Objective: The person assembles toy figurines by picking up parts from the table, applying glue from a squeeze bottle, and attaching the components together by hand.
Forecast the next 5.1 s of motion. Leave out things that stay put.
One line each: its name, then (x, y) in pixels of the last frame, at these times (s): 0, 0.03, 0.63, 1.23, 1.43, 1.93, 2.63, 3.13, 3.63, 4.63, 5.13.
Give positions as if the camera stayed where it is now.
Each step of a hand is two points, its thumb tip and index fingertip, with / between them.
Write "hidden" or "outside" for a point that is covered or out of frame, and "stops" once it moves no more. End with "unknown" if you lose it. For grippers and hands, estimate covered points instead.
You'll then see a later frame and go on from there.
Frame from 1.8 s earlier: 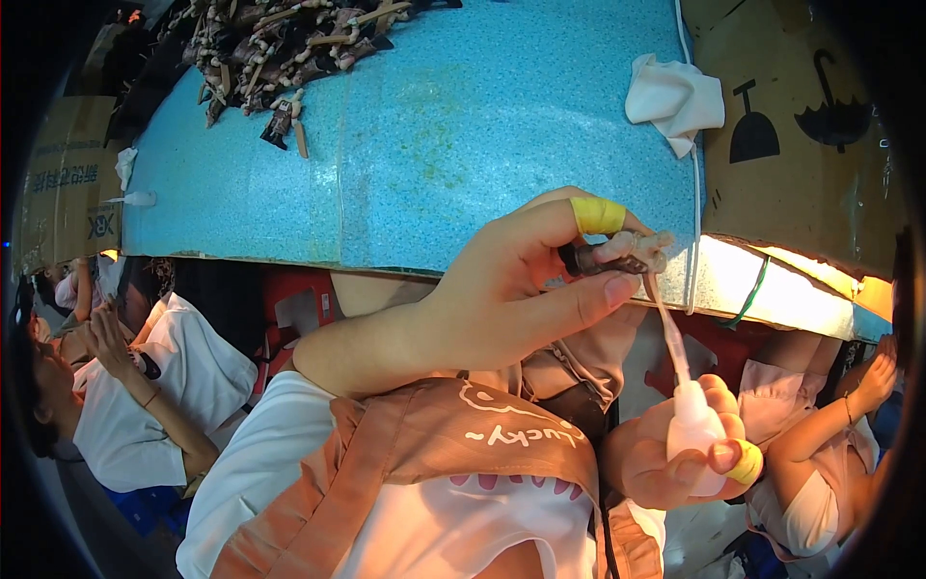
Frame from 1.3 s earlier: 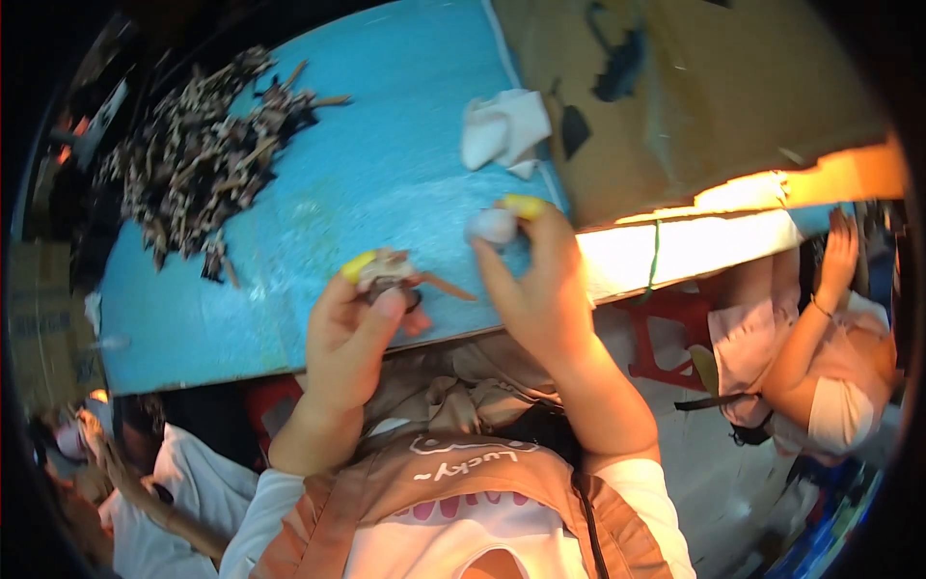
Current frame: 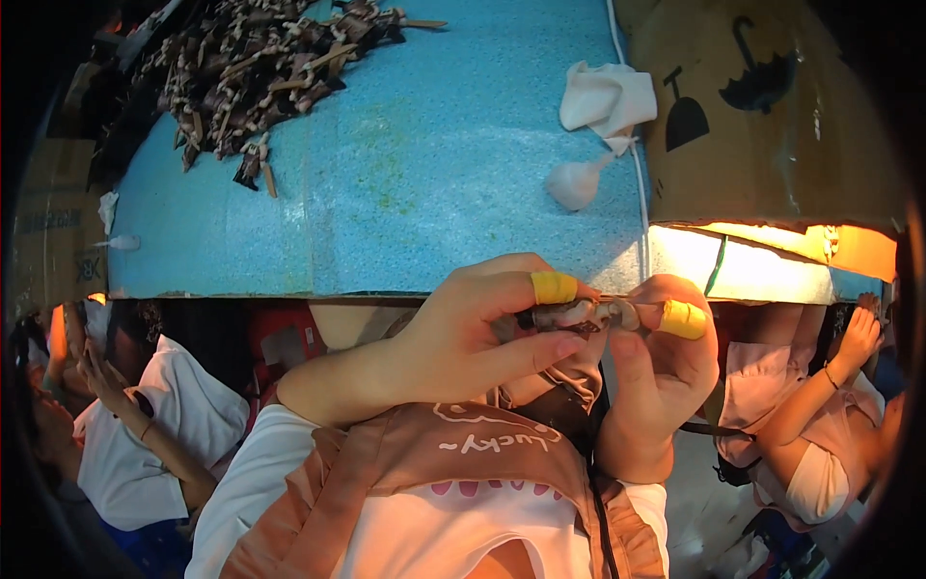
toy figurine with sword: (567, 314) (565, 315) (572, 324) (569, 337) (568, 339) (563, 346) (579, 319) (578, 336) (576, 313) (549, 318) (469, 237)
small beige figurine part: (619, 313) (617, 313) (608, 321) (577, 357) (573, 360) (564, 358) (588, 289) (586, 303) (585, 304) (545, 310) (452, 229)
left hand: (562, 349)/(585, 299) (558, 350)/(582, 299) (555, 349)/(590, 295) (548, 363)/(591, 309) (543, 364)/(589, 310) (533, 341)/(577, 308) (558, 385)/(578, 266) (558, 403)/(578, 285) (571, 380)/(589, 246) (553, 328)/(580, 252) (460, 244)/(478, 162)
right hand: (607, 338)/(644, 314) (604, 338)/(641, 315) (577, 352)/(607, 336) (579, 355)/(599, 333) (579, 357)/(597, 334) (571, 348)/(590, 332) (552, 376)/(601, 275) (551, 406)/(605, 289) (580, 357)/(625, 282) (563, 336)/(577, 318) (577, 273)/(637, 205)

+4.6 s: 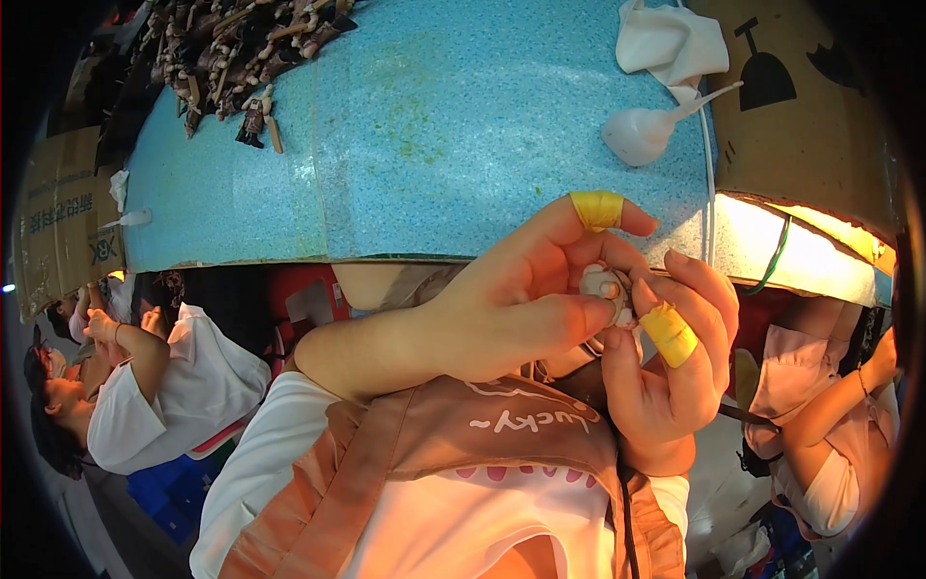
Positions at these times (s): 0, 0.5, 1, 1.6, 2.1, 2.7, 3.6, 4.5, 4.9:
white glue squeeze bottle: (639, 135) (639, 135) (634, 156) (750, 291) (731, 304) (736, 309) (733, 287) (705, 240) (767, 385)
toy figurine with sword: (605, 294) (513, 191) hidden hidden hidden hidden hidden hidden hidden
toy figurine with sword: (256, 119) (256, 119) (256, 119) (256, 119) (256, 119) (256, 119) (256, 119) (386, 100) (658, 213)
white wiping cloth: (670, 45) (670, 45) (670, 45) (683, 74) (761, 84) outside outside outside outside
small beige figurine part: (600, 284) (492, 179) hidden hidden hidden hidden hidden hidden hidden
left hand: (613, 311)/(643, 217) (503, 199)/(522, 100) unknown
right hand: (616, 315)/(637, 298) (636, 240)/(711, 169) (620, 179)/(648, 132) (752, 320)/(716, 251) (743, 330)/(708, 267) (738, 354)/(723, 265) (736, 317)/(712, 249) (703, 263)/(714, 194) (769, 413)/(786, 316)

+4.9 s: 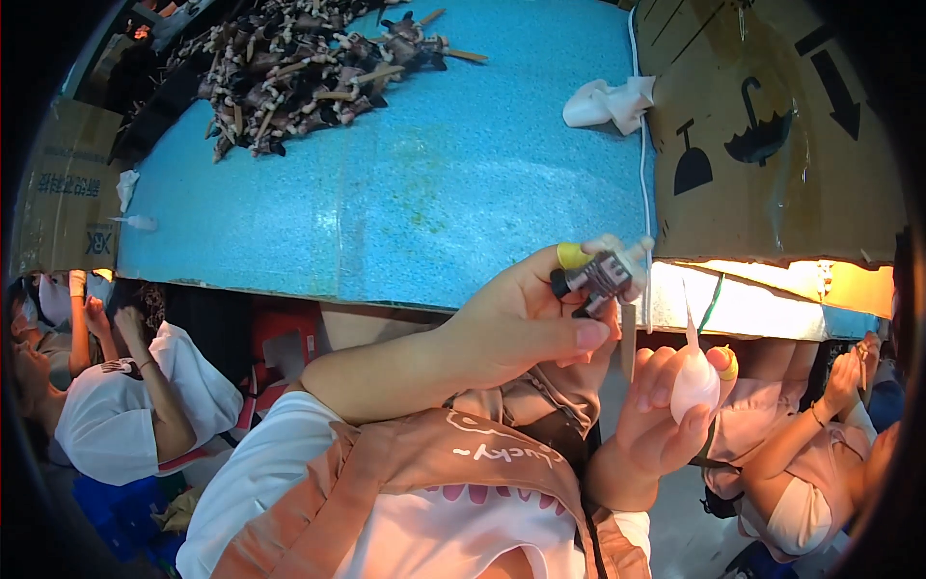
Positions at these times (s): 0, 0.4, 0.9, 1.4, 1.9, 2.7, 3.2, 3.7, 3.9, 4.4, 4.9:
white glue squeeze bottle: (694, 385) (669, 455) (654, 455) (653, 447) (653, 440) (664, 437) (660, 435) (605, 272) (591, 205) (602, 217) (602, 217)
toy figurine with sword: (603, 274) (592, 307) (583, 306) (583, 304) (583, 304) (579, 298) (579, 298) (485, 246) (462, 241) (463, 234) (476, 241)
left hand: (609, 328)/(621, 271) (587, 346)/(601, 285) (576, 343)/(596, 291) (576, 339)/(597, 287) (571, 338)/(595, 287) (572, 335)/(592, 276) (580, 335)/(590, 269) (491, 277)/(482, 220) (460, 261)/(449, 208) (462, 249)/(448, 204) (475, 260)/(459, 213)
right hand: (705, 414)/(711, 342) (642, 490)/(691, 475) (641, 479)/(669, 481) (648, 481)/(670, 469) (657, 477)/(677, 458) (673, 471)/(693, 448) (664, 462)/(691, 447) (589, 289)/(610, 256) (569, 223)/(603, 191) (741, 194)/(755, 176) (727, 185)/(729, 165)

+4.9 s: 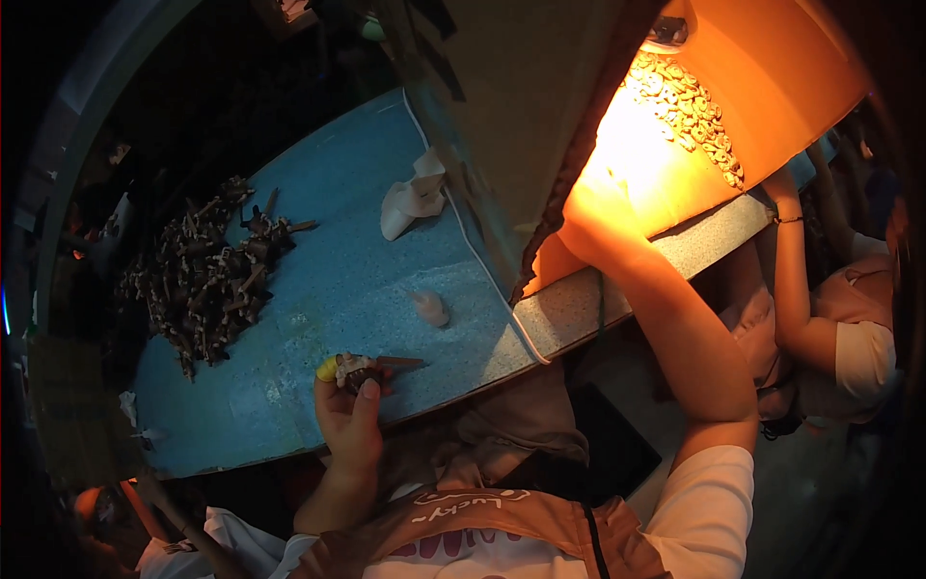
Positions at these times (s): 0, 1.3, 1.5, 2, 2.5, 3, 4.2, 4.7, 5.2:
toy figurine with sword: (359, 373) (389, 391) (412, 404) (476, 418) (474, 421) (474, 418) (469, 426) (473, 401) (469, 419)
small beige figurine part: hidden hidden hidden (492, 402) (496, 413) (492, 411) (478, 437) (473, 377) (466, 397)
left hand: (370, 385)/(347, 355) (390, 407)/(373, 371) (418, 428)/(403, 382) (480, 442)/(480, 402) (479, 448)/(477, 404) (472, 443)/(474, 402) (463, 438)/(465, 394) (465, 441)/(456, 359) (471, 478)/(466, 389)
right hand: (560, 179)/(553, 159) (574, 221)/(564, 224) (613, 225)/(602, 222) (495, 404)/(489, 381) (486, 439)/(513, 402) (483, 427)/(511, 411) (498, 420)/(496, 407) (477, 437)/(482, 361) (470, 469)/(483, 376)

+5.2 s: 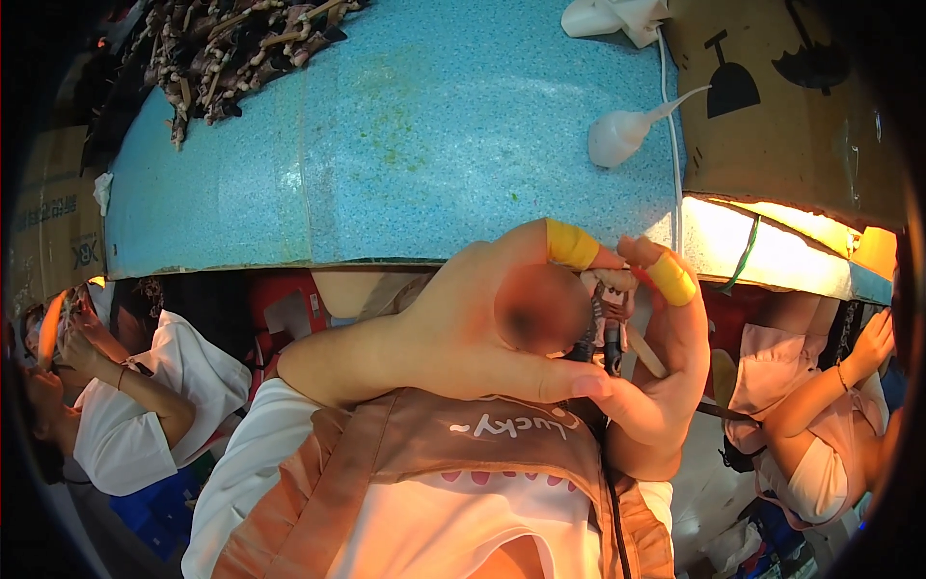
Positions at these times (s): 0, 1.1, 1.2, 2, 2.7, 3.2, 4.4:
toy figurine with sword: (608, 311) (601, 296) (599, 295) (581, 296) (590, 286) (603, 293) (618, 315)
small beige figurine part: (616, 279) (611, 293) (608, 292) (574, 296) (593, 260) (618, 269) (625, 278)
left hand: (581, 396)/(605, 265) (602, 326)/(605, 190) (602, 323)/(609, 194) (583, 328)/(613, 209) (592, 282)/(596, 215) (583, 337)/(605, 240) (613, 390)/(621, 262)
right hand: (590, 386)/(639, 261) (603, 314)/(640, 272) (603, 312)/(635, 275) (600, 313)/(611, 283) (580, 325)/(626, 267) (576, 410)/(642, 261) (619, 415)/(655, 256)

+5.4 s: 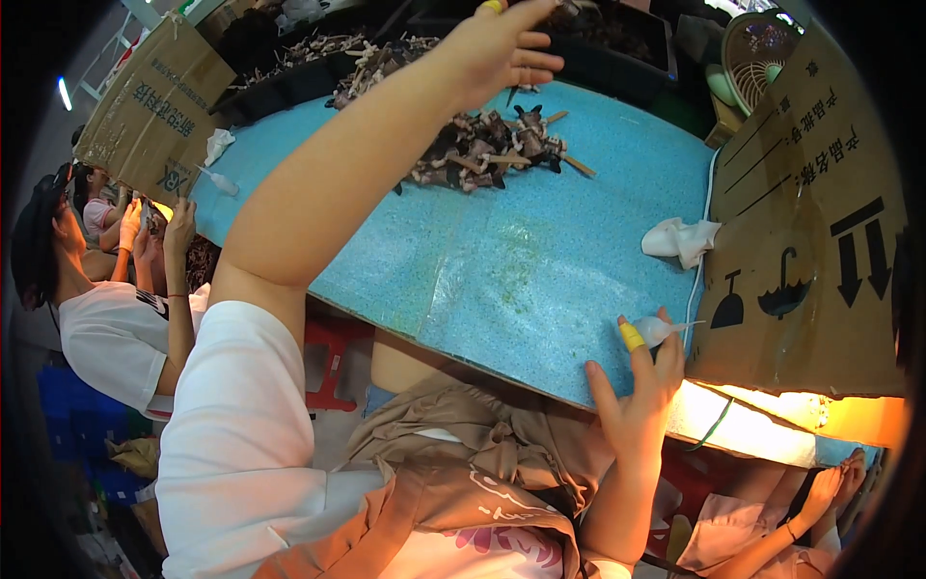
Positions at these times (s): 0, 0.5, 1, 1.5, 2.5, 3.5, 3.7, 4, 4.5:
white glue squeeze bottle: (653, 331) (661, 409) (678, 505) (648, 516) (645, 508) (684, 519) (671, 530) (668, 526) (666, 519)
toy figurine with sword: hidden (567, 152) (633, 384) (632, 393) (632, 392) (631, 389) (634, 395) stops
left hand: (558, 22)/(542, 25) (582, 184)/(581, 132) (626, 417)/(647, 374) (617, 418)/(642, 383) (616, 418)/(640, 383) (617, 414)/(639, 380) (619, 420)/(644, 386) stops
right hand: (599, 369)/(631, 327) (632, 419)/(672, 387) (660, 535)/(705, 497) (639, 539)/(662, 525) (637, 538)/(652, 521) (691, 549)/(711, 505) (668, 558)/(696, 529) (671, 560)/(701, 530) (675, 542)/(693, 522)

